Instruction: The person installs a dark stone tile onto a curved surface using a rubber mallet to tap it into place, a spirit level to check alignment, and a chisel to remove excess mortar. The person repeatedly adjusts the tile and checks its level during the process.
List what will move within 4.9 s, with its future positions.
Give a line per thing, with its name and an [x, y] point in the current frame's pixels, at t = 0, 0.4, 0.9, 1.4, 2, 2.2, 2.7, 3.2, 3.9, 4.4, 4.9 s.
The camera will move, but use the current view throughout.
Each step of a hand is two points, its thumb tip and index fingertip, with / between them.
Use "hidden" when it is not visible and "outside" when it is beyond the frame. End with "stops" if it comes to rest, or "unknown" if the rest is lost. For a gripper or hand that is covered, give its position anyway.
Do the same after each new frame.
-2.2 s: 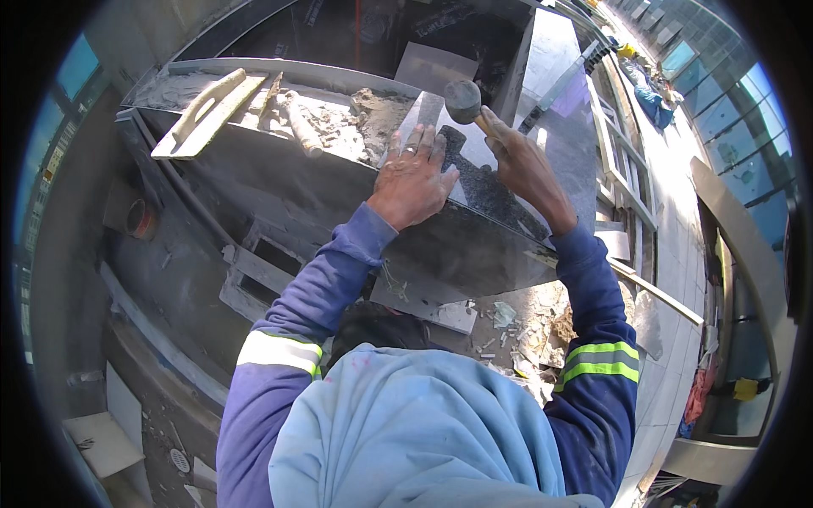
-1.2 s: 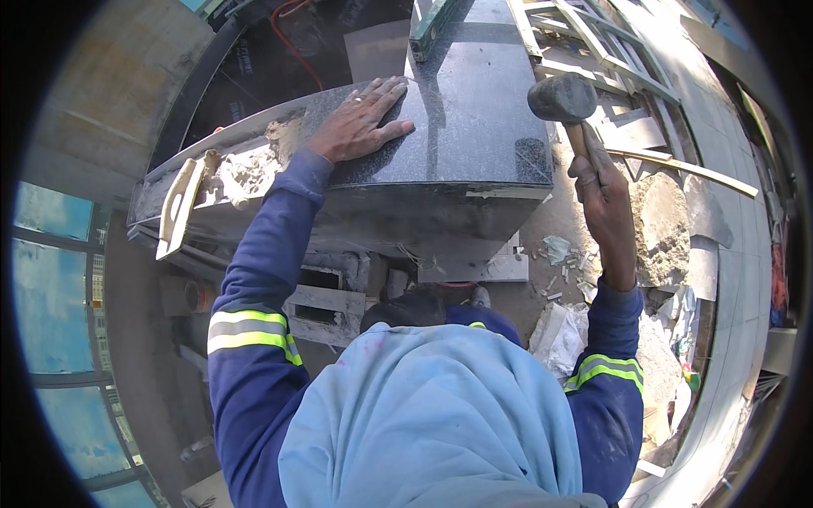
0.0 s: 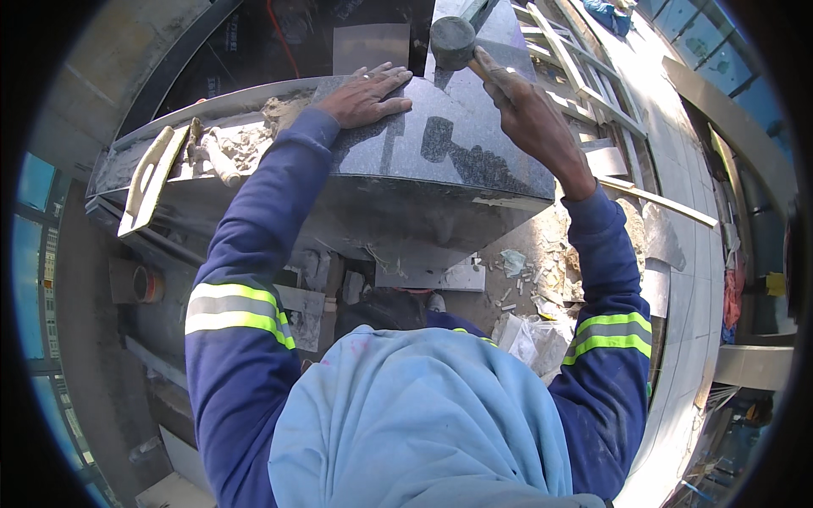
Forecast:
rubber mallet with wooden handle: [461, 51] [450, 67] [448, 62] [482, 77] [598, 148] [600, 150] [520, 142] [514, 144] [558, 154] [517, 167] [619, 179]
left hand: [411, 105]/[408, 72] [412, 104]/[408, 73] [410, 105]/[407, 75] [408, 101]/[411, 74] [499, 197]/[513, 151] [517, 228]/[535, 177] [457, 153]/[474, 126] unknown
right hand: [493, 90]/[478, 54] [483, 107]/[462, 75] [484, 108]/[459, 74] [509, 112]/[501, 84] [599, 192]/[603, 167] [598, 193]/[605, 167] [541, 195]/[538, 159] [541, 194]/[534, 151] [564, 208]/[571, 177] [539, 218]/[534, 173] [609, 223]/[619, 198]

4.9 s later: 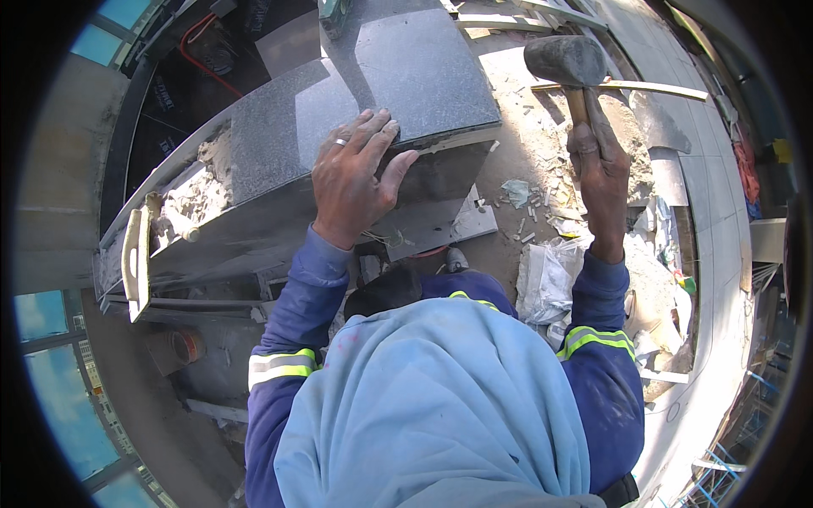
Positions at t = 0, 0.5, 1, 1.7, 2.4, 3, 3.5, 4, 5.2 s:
rubber mallet with wooden handle: [569, 72] [548, 79] [379, 38] [393, 58] [450, 47] [447, 76] [454, 32] [362, 42] [367, 59]
left hand: [414, 158]/[397, 125] [491, 200]/[491, 126] [462, 145]/[452, 103] [462, 145]/[452, 104] [424, 152]/[410, 121] [429, 158]/[401, 124] [344, 94]/[324, 63] [347, 91]/[320, 61] [421, 143]/[373, 111]
right hand: [575, 126]/[579, 94] [555, 124]/[559, 98] [459, 55]/[407, 38] [461, 70]/[416, 49] [508, 85]/[476, 50] [517, 100]/[471, 72] [500, 62]/[482, 40] [426, 54]/[413, 48] [426, 72]/[417, 59]

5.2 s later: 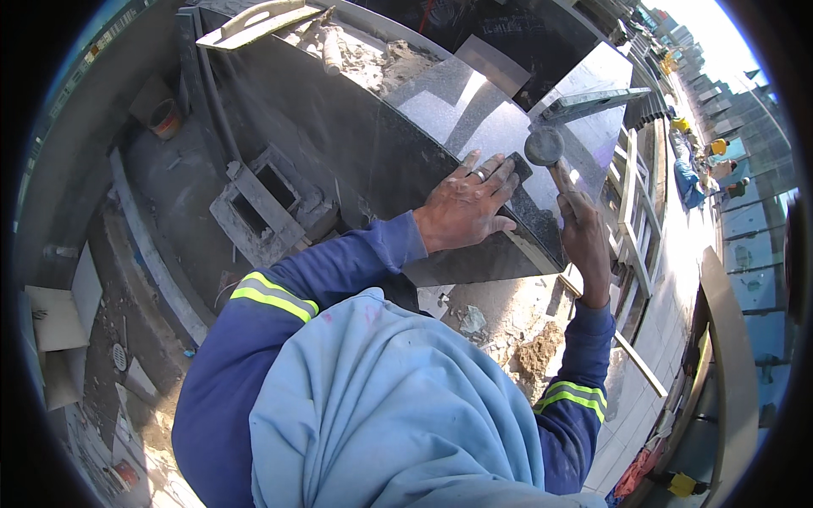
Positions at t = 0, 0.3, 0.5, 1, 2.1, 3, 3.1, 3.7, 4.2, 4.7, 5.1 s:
rubber mallet with wooden handle: [547, 154] [551, 161] [615, 178] [591, 285] [612, 253] [543, 95] [540, 103] [547, 100] [550, 101] [540, 126] [562, 129]
left hand: [512, 227]/[515, 179] [511, 234]/[511, 183] [515, 225]/[521, 176] [529, 169]/[540, 140] [495, 118]/[495, 84] [493, 108]/[498, 90] [496, 107]/[502, 88] [490, 108]/[497, 90] [489, 114]/[495, 91] [493, 110]/[495, 84] [485, 106]/[489, 81]
right hand: [562, 200]/[564, 188] [563, 205]/[566, 198] [605, 221]/[613, 205] [572, 311]/[577, 300] [597, 295]/[615, 271] [555, 114]/[549, 102] [550, 118]/[546, 108] [557, 117]/[552, 106] [560, 120]/[560, 105] [555, 146]/[557, 124] [572, 160]/[573, 141]

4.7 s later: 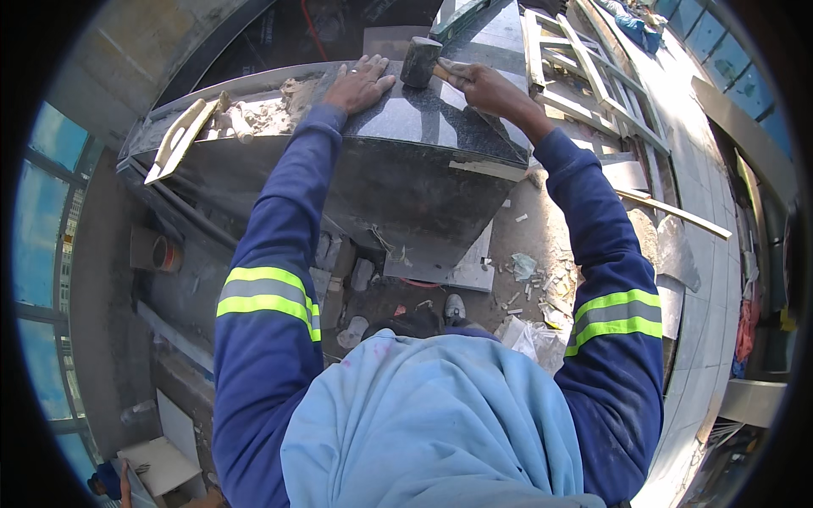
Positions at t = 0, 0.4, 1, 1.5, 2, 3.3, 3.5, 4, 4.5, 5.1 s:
rubber mallet with wooden handle: [427, 65] [442, 53] [593, 157] [482, 64] [453, 84] [454, 91] [461, 91] [460, 61] [436, 72] [426, 72]
left hand: [391, 80]/[382, 59] [383, 82]/[375, 60] [457, 134]/[461, 105] [418, 99]/[421, 78] [416, 101]/[419, 81] [414, 103]/[419, 84] [415, 99]/[420, 80] [442, 159]/[428, 112] [451, 155]/[431, 118] [459, 151]/[439, 119]
right hand: [449, 70]/[440, 52] [467, 70]/[462, 55] [593, 182]/[594, 170] [514, 98]/[503, 69] [489, 104]/[474, 87] [491, 112]/[475, 92] [499, 114]/[484, 94] [498, 91]/[489, 70] [475, 91]/[451, 70] [461, 86]/[447, 67]

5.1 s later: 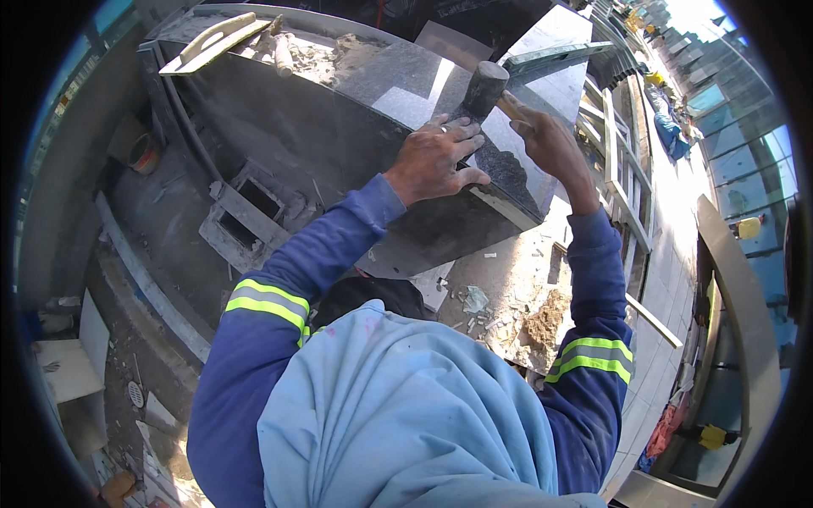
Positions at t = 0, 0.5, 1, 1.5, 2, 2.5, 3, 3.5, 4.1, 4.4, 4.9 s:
rubber mallet with wooden handle: [490, 94] [480, 94] [482, 31] [469, 41] [471, 45] [475, 55] [498, 86] [499, 122] [500, 134] [580, 118] [603, 276]
left hand: [485, 180]/[479, 141] [482, 183]/[478, 141] [450, 162]/[442, 111] [448, 162]/[440, 114] [449, 160]/[441, 113] [448, 162]/[440, 114] [447, 174]/[454, 145] [443, 171]/[455, 149] [443, 170]/[456, 149] [457, 179]/[459, 142] [500, 160]/[512, 124]
right hand: [515, 122]/[511, 99] [504, 133]/[499, 98] [501, 89]/[499, 58] [492, 95]/[487, 62] [492, 99]/[488, 65] [500, 108]/[498, 75] [524, 137]/[521, 108] [526, 177]/[526, 149] [526, 190]/[524, 151] [577, 183]/[593, 157] [575, 311]/[586, 302]

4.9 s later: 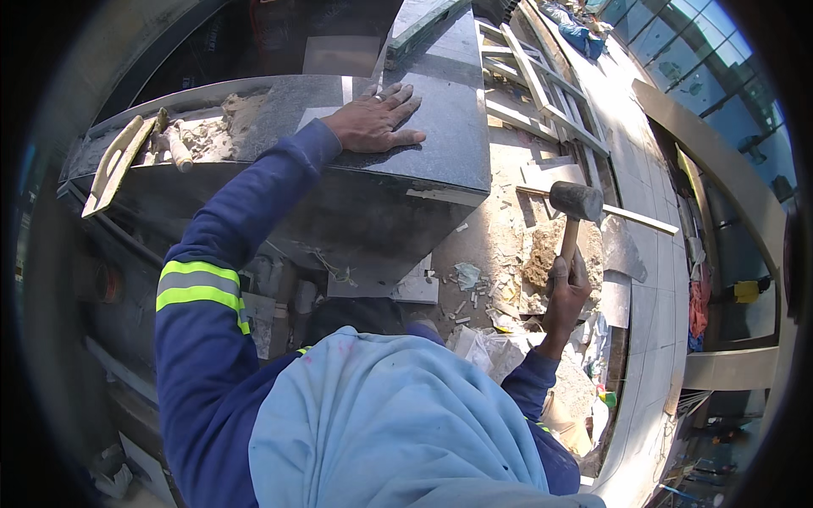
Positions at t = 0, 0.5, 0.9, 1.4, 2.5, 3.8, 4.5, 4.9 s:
rubber mallet with wooden handle: [574, 211] [561, 178] [495, 89] [409, 93] [392, 99] [404, 45] [388, 50] [382, 89]
left hand: [424, 147]/[422, 105] [414, 168]/[417, 124] [464, 225]/[458, 170] [476, 203]/[453, 180] [469, 186]/[453, 177] [490, 202]/[461, 176] [458, 208]/[444, 151] [465, 215]/[438, 159]
right hand: [560, 256]/[568, 242] [551, 224]/[561, 212] [516, 140]/[514, 115] [453, 107]/[437, 84] [443, 104]/[414, 87] [456, 65]/[430, 38] [446, 70]/[418, 49] [437, 93]/[407, 82]

